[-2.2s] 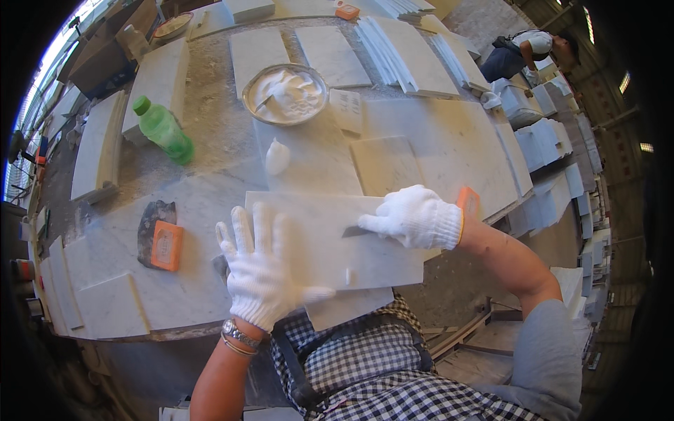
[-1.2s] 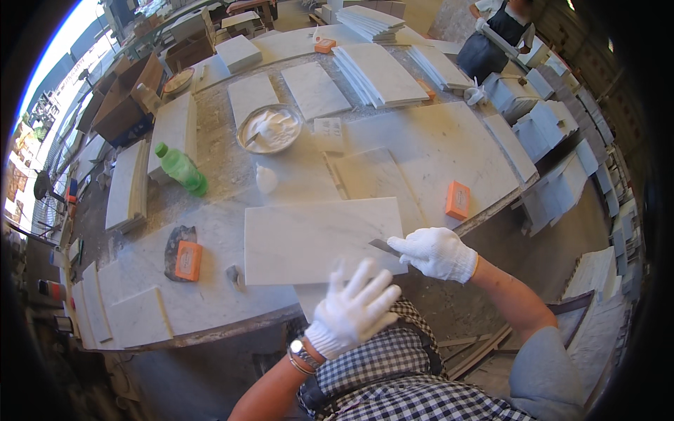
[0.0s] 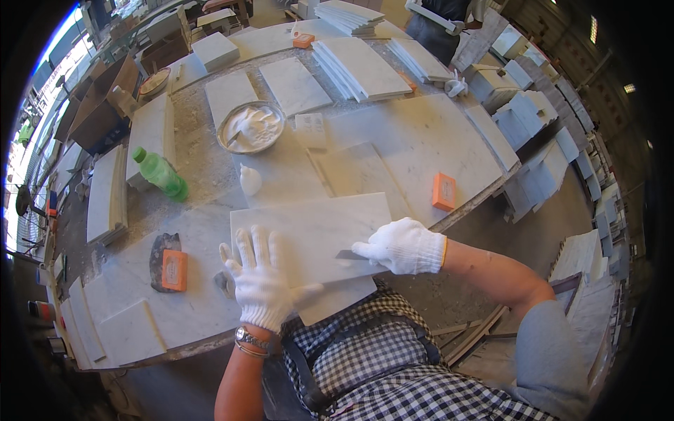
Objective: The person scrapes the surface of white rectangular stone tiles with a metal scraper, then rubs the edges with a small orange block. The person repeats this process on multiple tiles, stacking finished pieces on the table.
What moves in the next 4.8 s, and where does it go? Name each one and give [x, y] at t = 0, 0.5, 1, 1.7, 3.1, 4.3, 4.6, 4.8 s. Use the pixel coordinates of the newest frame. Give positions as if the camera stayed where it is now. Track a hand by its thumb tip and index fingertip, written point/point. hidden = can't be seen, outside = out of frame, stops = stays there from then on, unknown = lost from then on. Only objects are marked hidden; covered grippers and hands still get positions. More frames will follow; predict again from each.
metal scraper blade: [350, 255] [403, 227] [432, 253] [416, 265] [283, 126] hidden hidden hidden
right hand: [379, 257]/[362, 246] [416, 247]/[408, 223] [437, 275]/[437, 252] [421, 286]/[421, 264] [290, 131]/[290, 123] [297, 246]/[295, 213] [293, 247]/[293, 217] [294, 246]/[297, 221]

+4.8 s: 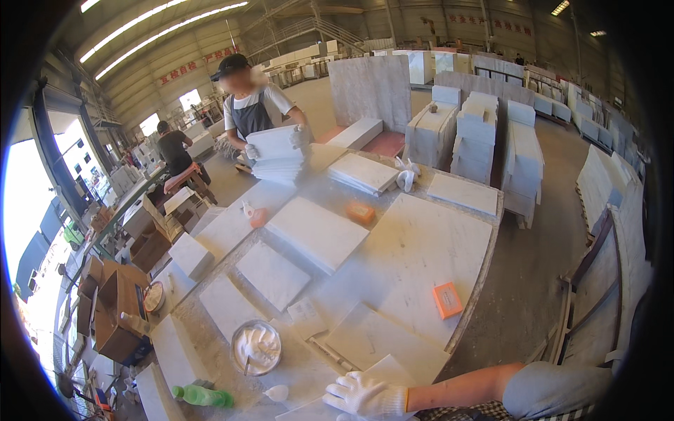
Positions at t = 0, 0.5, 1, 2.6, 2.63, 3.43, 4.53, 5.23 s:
small gray piece of sandpaper: hidden hidden hidden hidden hidden hidden outside [394, 407]
right hand: [339, 413]/[332, 397] [342, 415]/[334, 399] [342, 417]/[331, 396] [340, 413]/[329, 393] [340, 413]/[329, 393] outside/[336, 410] outside [414, 398]/[398, 391]

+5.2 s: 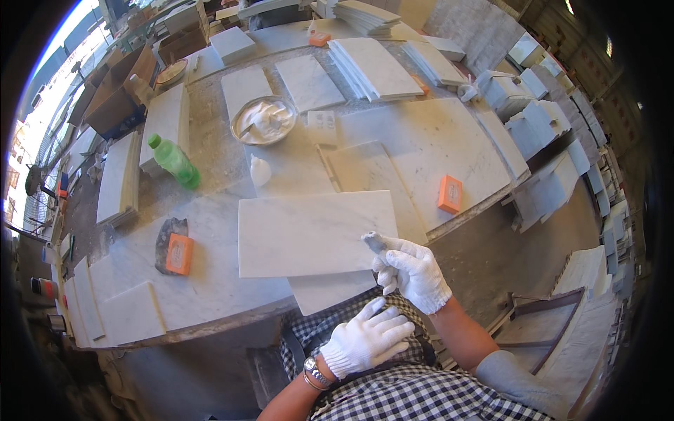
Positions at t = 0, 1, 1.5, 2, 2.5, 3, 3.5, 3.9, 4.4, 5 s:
small gray piece of sandpaper: [374, 242] [339, 259] [338, 253] [333, 247] [371, 266] [381, 278] [329, 328] [318, 327] [262, 288] [212, 244]
left hand: [404, 343]/[407, 320] [292, 246]/[265, 221] [291, 246]/[263, 221] [291, 247]/[265, 221] [291, 248]/[262, 223] [287, 245]/[262, 221] [297, 286]/[277, 261] [322, 330]/[316, 315] [227, 268]/[206, 253] [247, 302]/[231, 286]
right hand: [389, 253]/[373, 240] [368, 266]/[348, 258] [352, 261]/[338, 250] [347, 258]/[336, 247] [392, 275]/[377, 267] [401, 287]/[387, 281] [345, 332]/[333, 331] [333, 332]/[319, 326] [360, 257]/[374, 212] [230, 276]/[223, 229]

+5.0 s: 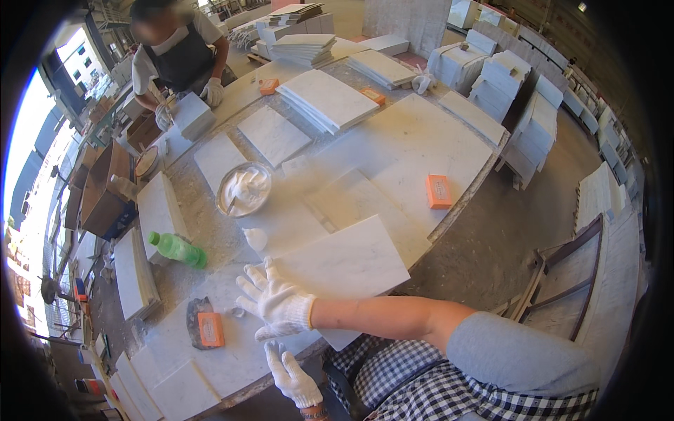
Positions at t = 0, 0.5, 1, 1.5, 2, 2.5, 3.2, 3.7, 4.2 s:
white rectangular marble tile: [335, 265] [335, 265] [329, 275] [347, 297] [382, 313] [425, 259] [362, 107] [332, 93] [331, 96]
left hand: [285, 353]/[266, 344] [268, 330]/[255, 321] [262, 332]/[255, 321] [279, 345]/[281, 337] [323, 354]/[321, 343] [414, 317]/[415, 307] [351, 302]/[323, 280] [357, 307]/[326, 284] [333, 309]/[299, 297]
right hand: [262, 336]/[242, 297] [391, 236]/[399, 212] [373, 244]/[373, 217] [399, 276]/[404, 272] [457, 293]/[429, 276] [493, 274]/[458, 262] [393, 118]/[377, 115] [355, 101]/[353, 121] [390, 231]/[390, 189]

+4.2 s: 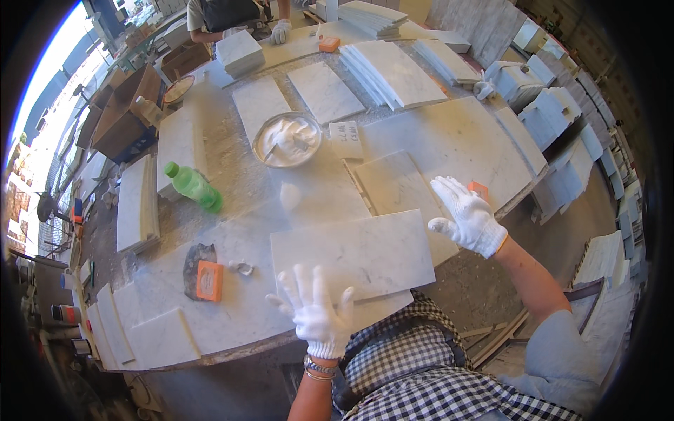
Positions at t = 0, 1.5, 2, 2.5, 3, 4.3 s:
small gray piece of sandpaper: [242, 268] [242, 268] [242, 268] hidden hidden [360, 313]
left hand: [348, 290]/[317, 269] [247, 319]/[276, 294] [258, 314]/[267, 294] [257, 280]/[237, 266] [249, 278]/[240, 273] [335, 317]/[348, 311]
right hand: [429, 226]/[437, 183] [264, 301]/[252, 262] [397, 255]/[406, 211] [333, 273]/[336, 229] [332, 278]/[336, 233] [378, 328]/[362, 300]

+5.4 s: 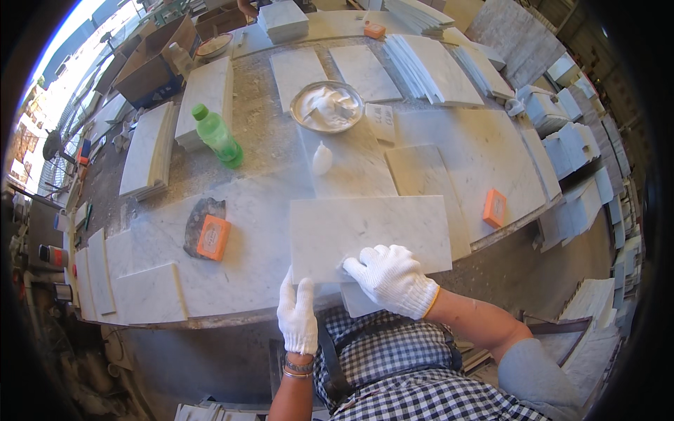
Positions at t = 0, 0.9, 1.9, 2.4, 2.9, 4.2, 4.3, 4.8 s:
small gray piece of sandpaper: [344, 265] [344, 266] [346, 206] [342, 281] [384, 255] [432, 258] [432, 259] [384, 240]
left hand: [305, 282]/[296, 268] [307, 281]/[310, 276] [303, 282]/[311, 279] [302, 296]/[306, 289] [301, 304]/[304, 296] [346, 301]/[335, 280] [363, 277]/[340, 243] [368, 270]/[338, 223]
right hand: [360, 276]/[351, 266] [364, 281]/[354, 275] [353, 225]/[348, 216] [358, 292]/[346, 283] [385, 271]/[386, 264] [432, 276]/[427, 262] [433, 276]/[430, 263] [392, 241]/[392, 236]

